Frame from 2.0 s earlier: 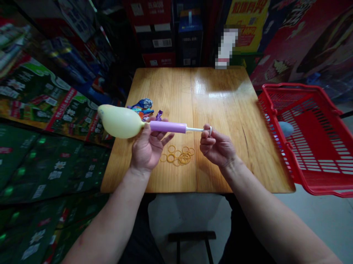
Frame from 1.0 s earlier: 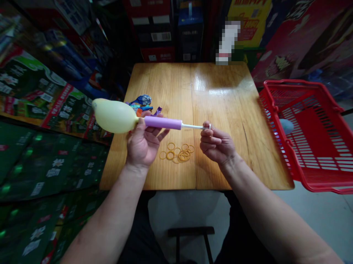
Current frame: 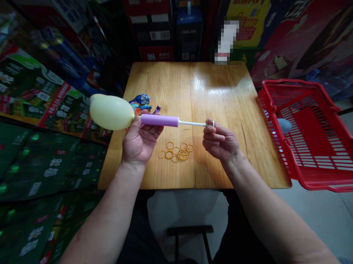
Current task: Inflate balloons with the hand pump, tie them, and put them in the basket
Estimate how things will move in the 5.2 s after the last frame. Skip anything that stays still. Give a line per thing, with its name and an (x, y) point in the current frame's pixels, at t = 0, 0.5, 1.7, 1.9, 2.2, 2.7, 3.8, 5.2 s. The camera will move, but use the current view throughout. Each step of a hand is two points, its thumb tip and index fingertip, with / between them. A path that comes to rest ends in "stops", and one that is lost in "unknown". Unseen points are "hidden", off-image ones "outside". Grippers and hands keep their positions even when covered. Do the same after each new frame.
pale yellow balloon: (111, 112) (130, 116) (127, 115) (124, 112) (119, 114) (127, 114) (124, 113) (106, 110)
purple hand pump: (159, 120) (176, 128) (174, 129) (172, 127) (170, 127) (174, 128) (173, 129) (161, 123)
left hand: (141, 116)/(149, 113) (157, 122)/(163, 118) (153, 122)/(160, 118) (149, 119)/(157, 117) (147, 120)/(156, 116) (155, 122)/(162, 119) (151, 122)/(158, 118) (142, 118)/(150, 115)
right hand: (206, 124)/(208, 123) (198, 127)/(198, 127) (198, 129)/(200, 128) (200, 128)/(201, 126) (201, 128)/(202, 127) (197, 128)/(197, 128) (198, 129)/(198, 128) (203, 125)/(203, 126)

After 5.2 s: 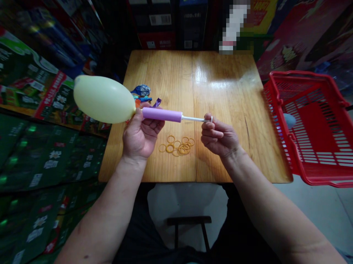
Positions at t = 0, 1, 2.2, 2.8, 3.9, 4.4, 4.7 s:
pale yellow balloon: (104, 99) (119, 96) (100, 99) (102, 101) (106, 96) (113, 95) (115, 101)
purple hand pump: (162, 114) (174, 120) (161, 115) (160, 114) (164, 117) (172, 120) (173, 121)
left hand: (142, 109)/(151, 106) (149, 111)/(158, 109) (141, 108)/(150, 107) (142, 109)/(151, 106) (141, 109)/(151, 107) (147, 110)/(156, 108) (149, 112)/(157, 109)

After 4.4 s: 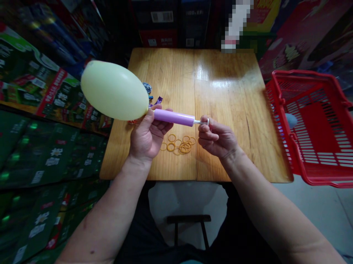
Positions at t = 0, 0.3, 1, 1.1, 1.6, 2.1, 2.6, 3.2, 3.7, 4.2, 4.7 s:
pale yellow balloon: (115, 91) (116, 97) (120, 98) (120, 100) (120, 97) (122, 99) (126, 96) (119, 98) (92, 89) (107, 85) (107, 86)
purple hand pump: (174, 118) (175, 119) (177, 119) (177, 119) (174, 118) (178, 119) (177, 119) (177, 118) (159, 110) (168, 114) (172, 116)
left hand: (149, 107)/(158, 105) (151, 110)/(159, 106) (157, 111)/(164, 109) (157, 111)/(163, 108) (151, 109)/(158, 107) (158, 112)/(164, 109) (156, 111)/(163, 109) (157, 111)/(163, 109) (139, 104)/(147, 102) (145, 105)/(153, 104) (148, 107)/(156, 105)
right hand: (205, 119)/(206, 118) (204, 119)/(205, 119) (200, 120)/(201, 121) (200, 120)/(201, 120) (203, 118)/(204, 118) (201, 120)/(202, 120) (201, 121)/(202, 121) (200, 121)/(201, 120) (211, 115)/(212, 115) (208, 116)/(209, 116) (208, 119)/(208, 118)

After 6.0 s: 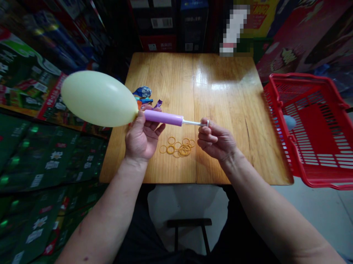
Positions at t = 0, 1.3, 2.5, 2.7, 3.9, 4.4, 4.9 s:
pale yellow balloon: (99, 99) (114, 96) (124, 102) (78, 103) (84, 98) (106, 134) outside
purple hand pump: (163, 118) (176, 123) (178, 127) (189, 122) (177, 125) stops
left hand: (143, 110)/(151, 108) (156, 116)/(162, 112) (159, 116)/(163, 113) (127, 110)/(131, 105) (130, 113)/(133, 110) (149, 149)/(148, 150) outside
right hand: (205, 121)/(205, 121) (200, 124)/(199, 124) (193, 127)/(191, 132) (200, 123)/(200, 128) (190, 127)/(189, 121) (181, 171)/(180, 169) outside

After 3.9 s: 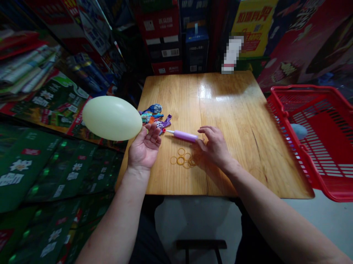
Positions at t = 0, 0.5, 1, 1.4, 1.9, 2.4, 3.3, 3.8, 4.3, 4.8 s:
pale yellow balloon: (112, 118) (131, 148) outside hidden hidden outside outside outside outside outside
yellow rubber band: hidden hidden hidden hidden hidden hidden hidden (201, 167) (204, 162) outside
left hand: (146, 128)/(149, 125) (164, 160)/(164, 161) outside outside unknown
right hand: (199, 139)/(197, 134) (194, 180)/(192, 179) outside unknown

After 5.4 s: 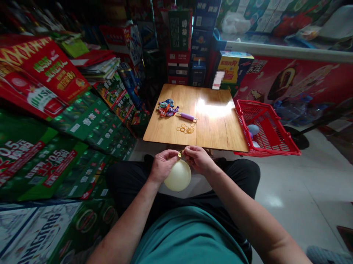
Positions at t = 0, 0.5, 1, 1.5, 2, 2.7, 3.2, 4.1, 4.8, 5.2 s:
pale yellow balloon: (178, 175) (178, 170) (179, 176) (177, 173) (179, 175) (176, 173) (175, 178) (175, 173) (195, 155) (228, 141)
yellow rubber band: (182, 153) (181, 154) (183, 156) (181, 157) (179, 157) (181, 159) (180, 160) (177, 158) (211, 142) (244, 137)
left hand: (181, 156)/(180, 155) (179, 152)/(176, 149) (183, 158)/(185, 158) (182, 154)/(182, 153) (178, 154)/(176, 152) (180, 159)/(179, 158) (180, 160)/(179, 158) (178, 155)/(177, 152) (183, 146)/(185, 148) (224, 139)/(217, 134)
right hand: (183, 150)/(186, 154) (183, 157)/(183, 157) (184, 156)/(185, 157) (179, 155)/(182, 157) (182, 158)/(186, 159) (179, 158)/(181, 159) (178, 157)/(180, 159) (179, 158)/(180, 160) (211, 143)/(211, 145) (243, 136)/(242, 138)

